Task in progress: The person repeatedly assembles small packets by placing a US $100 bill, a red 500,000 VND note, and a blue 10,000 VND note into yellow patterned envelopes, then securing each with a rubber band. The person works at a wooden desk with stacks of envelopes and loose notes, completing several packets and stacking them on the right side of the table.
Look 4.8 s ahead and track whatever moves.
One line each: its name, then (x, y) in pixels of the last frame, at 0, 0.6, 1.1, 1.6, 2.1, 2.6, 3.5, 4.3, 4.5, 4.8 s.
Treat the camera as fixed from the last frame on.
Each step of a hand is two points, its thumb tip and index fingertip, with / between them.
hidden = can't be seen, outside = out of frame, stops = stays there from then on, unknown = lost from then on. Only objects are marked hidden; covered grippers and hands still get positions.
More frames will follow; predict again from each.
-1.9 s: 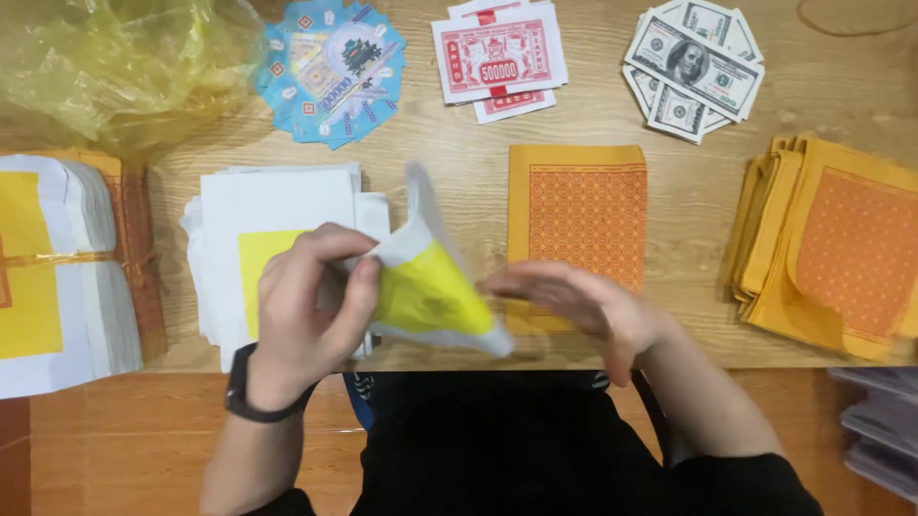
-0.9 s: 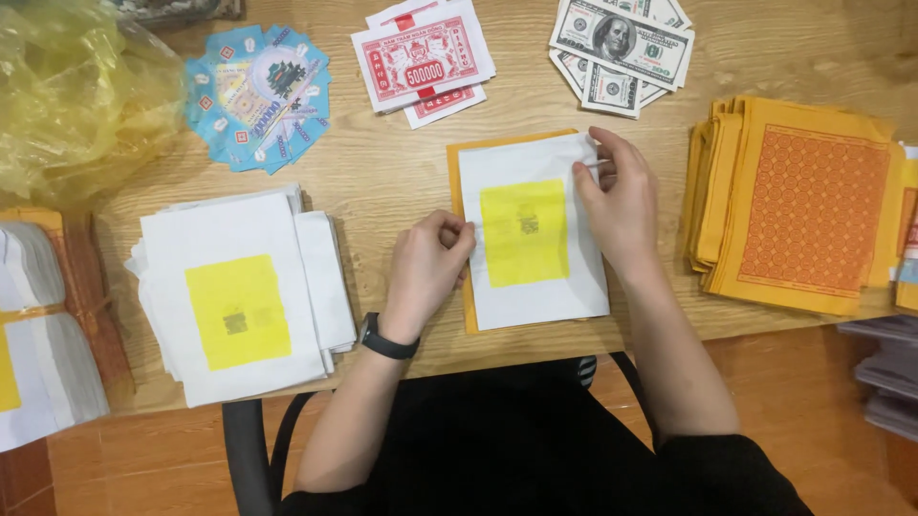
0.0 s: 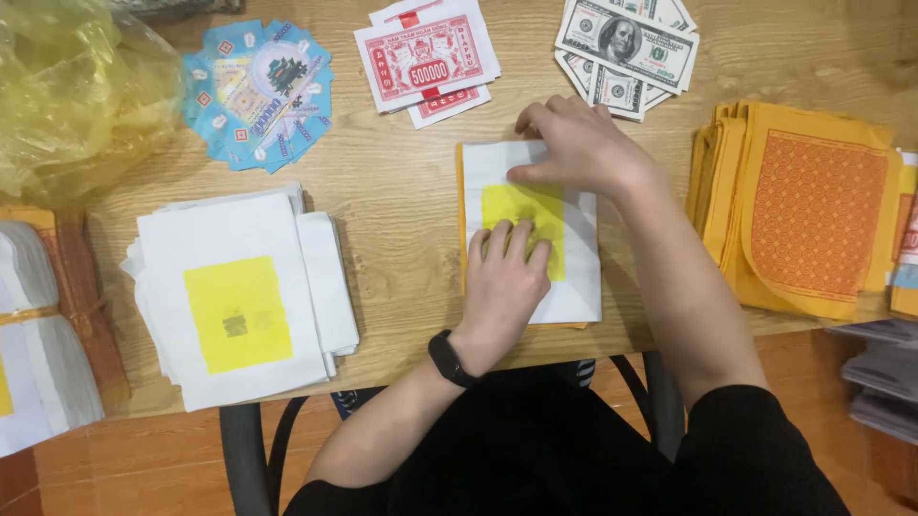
white sheet with yellow square: (528, 232) (537, 233) (545, 212) hidden hidden hidden hidden hidden hidden hidden
orange patterned paper wrapper: (462, 222) (464, 208) (523, 145) (598, 367) (477, 283) (465, 273) (460, 300) (299, 313) (180, 345) (45, 369)
$100 bill: (627, 42) (627, 42) (627, 42) (627, 42) (627, 42) (626, 48) (626, 14) (448, 268) (340, 302) (237, 331)
left hand: (534, 263)/(541, 246) (509, 254)/(482, 209) (450, 266)/(457, 252) (463, 367)/(504, 302) (486, 262)/(478, 218) (472, 266)/(483, 248) (475, 272)/(490, 254) (405, 246)/(409, 227) (298, 316)/(294, 280) (181, 347)/(177, 310)
right hand: (509, 180)/(522, 133) (556, 179)/(550, 180) (638, 189)/(615, 154) (655, 238)/(643, 249) (545, 150)/(487, 96) (628, 20)/(624, 15) (639, 28)/(640, 21) (447, 284)/(417, 287) (353, 259)/(292, 250) (242, 116)/(217, 100)

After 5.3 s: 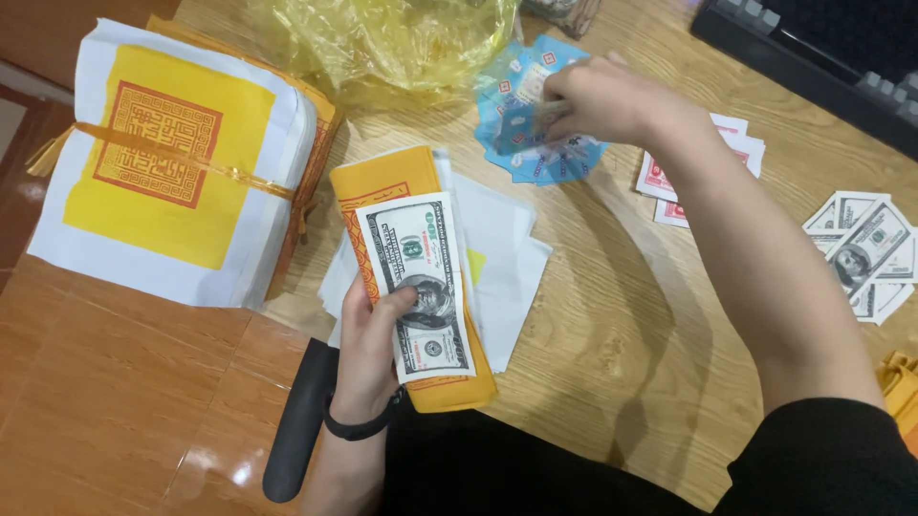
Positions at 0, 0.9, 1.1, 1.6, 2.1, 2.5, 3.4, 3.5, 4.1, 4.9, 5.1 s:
orange patterned paper wrapper: (413, 280) (535, 308) (538, 318) (537, 304) (544, 305) (569, 284) (662, 299) (660, 299) (692, 320) (536, 301) (363, 269)
$100 bill: (417, 288) (529, 309) (532, 314) (541, 325) (549, 329) (572, 296) (673, 319) (673, 319) (702, 338) (546, 333) (368, 290)
blue banknote: (545, 115) (564, 301) (567, 321) (571, 275) (587, 264) (605, 219) hidden hidden hidden hidden hidden
red 500,000 note: (710, 165) (710, 165) (710, 165) (694, 163) (702, 150) (830, 212) (749, 328) (745, 325) (670, 332) (540, 320) (383, 274)
left hand: (411, 291)/(408, 252) (540, 332)/(557, 257) (543, 335)/(561, 277) (539, 321)/(544, 278) (541, 322)/(541, 275) (561, 297)/(559, 249) (655, 311)/(668, 272) (656, 313)/(667, 272) (661, 325)/(671, 265) (522, 321)/(513, 254) (348, 293)/(340, 244)
right hand: (550, 138)/(566, 118) (582, 308)/(566, 281) (595, 317)/(594, 282) (698, 209)/(694, 171) (723, 179)/(713, 153) (826, 232)/(826, 235) (708, 345)/(744, 303) (697, 351)/(744, 311) (718, 458)/(713, 311) (612, 271)/(570, 234) (499, 141)/(484, 132)

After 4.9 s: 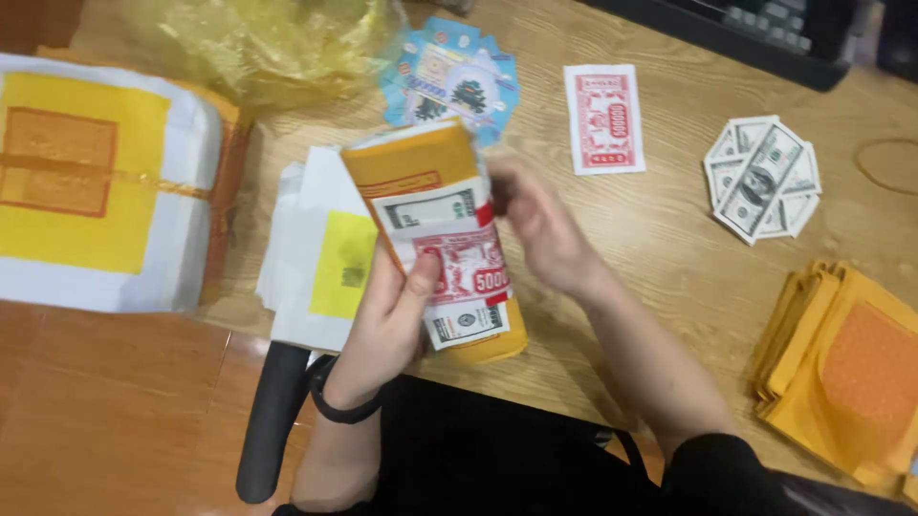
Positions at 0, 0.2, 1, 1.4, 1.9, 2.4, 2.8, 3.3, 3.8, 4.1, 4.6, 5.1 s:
orange patterned paper wrapper: (438, 241) (273, 241) (209, 257) (232, 255) (268, 257) (286, 255) (333, 249) (565, 315) (608, 383) (621, 332) (693, 306) (644, 269)
$100 bill: (446, 265) (280, 256) (218, 269) (243, 268) (278, 273) (294, 270) (338, 265) (563, 323) (596, 385) (619, 344) (682, 318) hidden
red 500,000 note: (459, 268) (280, 251) (186, 261) (215, 264) (264, 271) (282, 267) (340, 264) (588, 336) (638, 412) (673, 365) (725, 338) hidden
left hand: (424, 259)/(411, 203) (257, 263)/(249, 223) (186, 272)/(181, 232) (214, 269)/(207, 226) (254, 274)/(252, 229) (267, 267)/(267, 222) (313, 260)/(314, 213) (563, 307)/(576, 280) (623, 378)/(629, 356) (622, 329)/(626, 291) (665, 335)/(657, 285) (653, 333)/(646, 343)
right hand: (494, 195)/(460, 175) (391, 107)/(381, 104) (301, 38)/(265, 28) (347, 33)/(335, 30) (335, 52)/(318, 40) (334, 53)/(327, 49) (345, 72)/(347, 64) (572, 317)/(576, 279) (621, 395)/(606, 390) (681, 352)/(672, 310) (694, 320)/(707, 294) (668, 299)/(678, 280)

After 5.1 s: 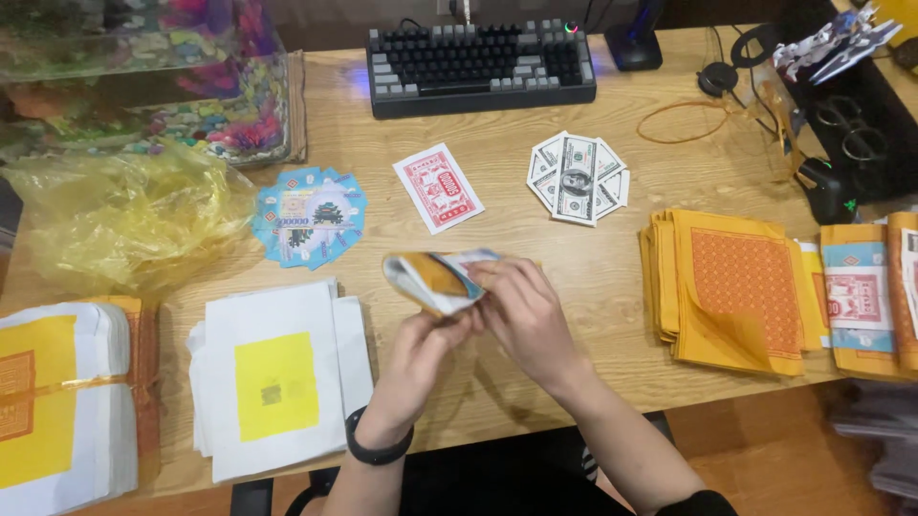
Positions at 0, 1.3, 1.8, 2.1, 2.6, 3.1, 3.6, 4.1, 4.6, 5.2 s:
orange patterned paper wrapper: (442, 281) (538, 250) (562, 271) (565, 284) (584, 297) outside outside outside outside outside
$100 bill: hidden (533, 259) (555, 283) (554, 294) (587, 306) outside outside hidden hidden hidden
red 500,000 note: hidden (537, 263) (551, 288) (554, 300) (594, 305) outside outside hidden hidden hidden
thin rubber band: hidden (528, 261) (543, 281) (546, 291) (581, 300) hidden hidden hidden hidden hidden
left hand: (465, 324)/(471, 334) (498, 300)/(475, 231) (504, 311)/(508, 248) (518, 328)/(516, 255) (547, 286)/(541, 268) (553, 300)/(569, 301) (554, 302)/(568, 301) (567, 307)/(579, 306) stops
right hand: (477, 295)/(471, 278) (563, 248)/(551, 243) (556, 242)/(555, 244) (540, 273)/(553, 255) (614, 331)/(602, 294) outside outside outside outside outside

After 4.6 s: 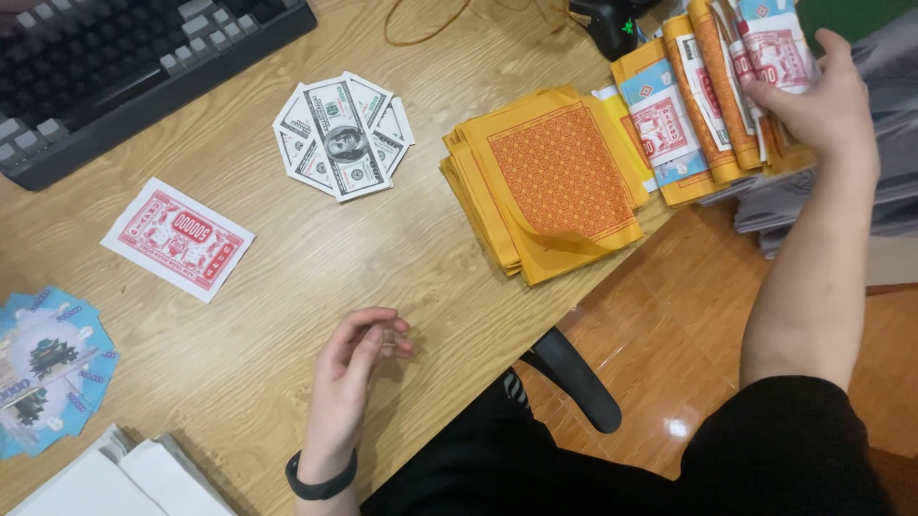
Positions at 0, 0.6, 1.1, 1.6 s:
left hand: (378, 330)/(397, 318) (379, 328)/(396, 318) (402, 340)/(422, 330) (391, 345)/(411, 335)
right hand: (751, 87)/(819, 34) (777, 63)/(815, 40) (589, 161)/(604, 164) (577, 174)/(595, 165)

